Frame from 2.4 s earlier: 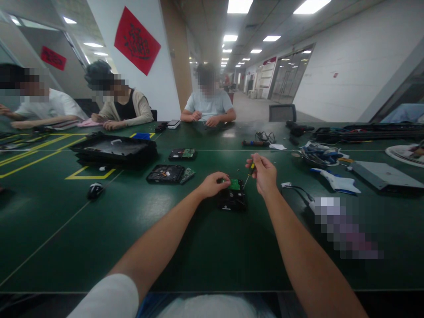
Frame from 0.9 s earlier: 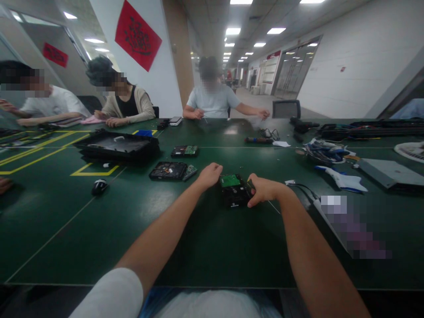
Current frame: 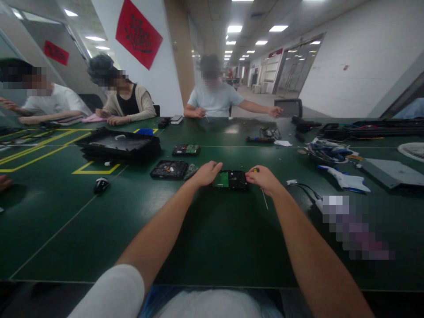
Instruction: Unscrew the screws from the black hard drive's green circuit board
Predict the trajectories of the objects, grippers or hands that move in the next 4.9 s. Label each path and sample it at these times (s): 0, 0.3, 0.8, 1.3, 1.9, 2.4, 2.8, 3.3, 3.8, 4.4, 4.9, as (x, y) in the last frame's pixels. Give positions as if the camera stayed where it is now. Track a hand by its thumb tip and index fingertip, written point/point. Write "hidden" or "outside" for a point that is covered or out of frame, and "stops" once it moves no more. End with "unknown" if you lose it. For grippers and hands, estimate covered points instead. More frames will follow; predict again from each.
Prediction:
left hand: (222, 164)/(219, 167) (220, 163)/(217, 172) (221, 170)/(213, 176) (220, 169)/(217, 169) (220, 169)/(219, 172) (219, 168)/(219, 172) (219, 169)/(219, 172) (219, 170)/(219, 172) (218, 159)/(214, 170) (221, 201)/(221, 174) (224, 198)/(221, 175)
right hand: (246, 176)/(246, 173) (252, 180)/(253, 176) (244, 175)/(242, 171) (244, 172)/(244, 163) (244, 168)/(241, 167) (249, 166)/(247, 166) (248, 167)/(248, 167) (250, 168)/(250, 169) (249, 172)/(250, 173) (247, 176)/(248, 177) (250, 175)/(248, 175)

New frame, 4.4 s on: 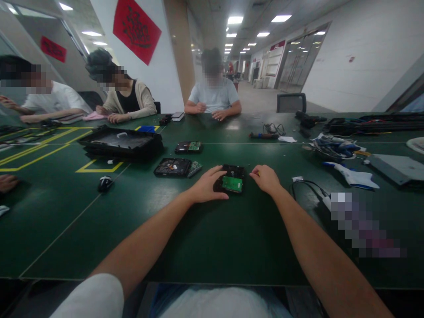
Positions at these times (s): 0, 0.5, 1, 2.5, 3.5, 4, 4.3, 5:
yellow and black screwdriver: (268, 187) (269, 189) hidden hidden hidden hidden hidden (270, 160)
left hand: (226, 199)/(226, 172) (229, 197)/(226, 173) (237, 198)/(230, 174) (235, 189)/(235, 176) stops
right hand: (251, 173)/(253, 175) (255, 173)/(253, 173) (253, 174)/(253, 175) (240, 174)/(239, 175) (239, 177)/(238, 179) (238, 177)/(238, 179) (244, 173)/(241, 170) (264, 157)/(268, 146)

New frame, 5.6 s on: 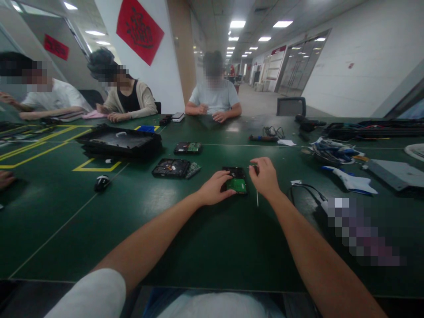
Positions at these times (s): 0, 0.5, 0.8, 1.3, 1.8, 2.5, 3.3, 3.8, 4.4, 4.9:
yellow and black screwdriver: (256, 181) (259, 163) (256, 162) (252, 161) (247, 164) stops
right hand: (252, 166)/(251, 162) (261, 156)/(263, 152) (253, 163)/(257, 150) (249, 163)/(260, 145) (245, 165)/(254, 147) stops

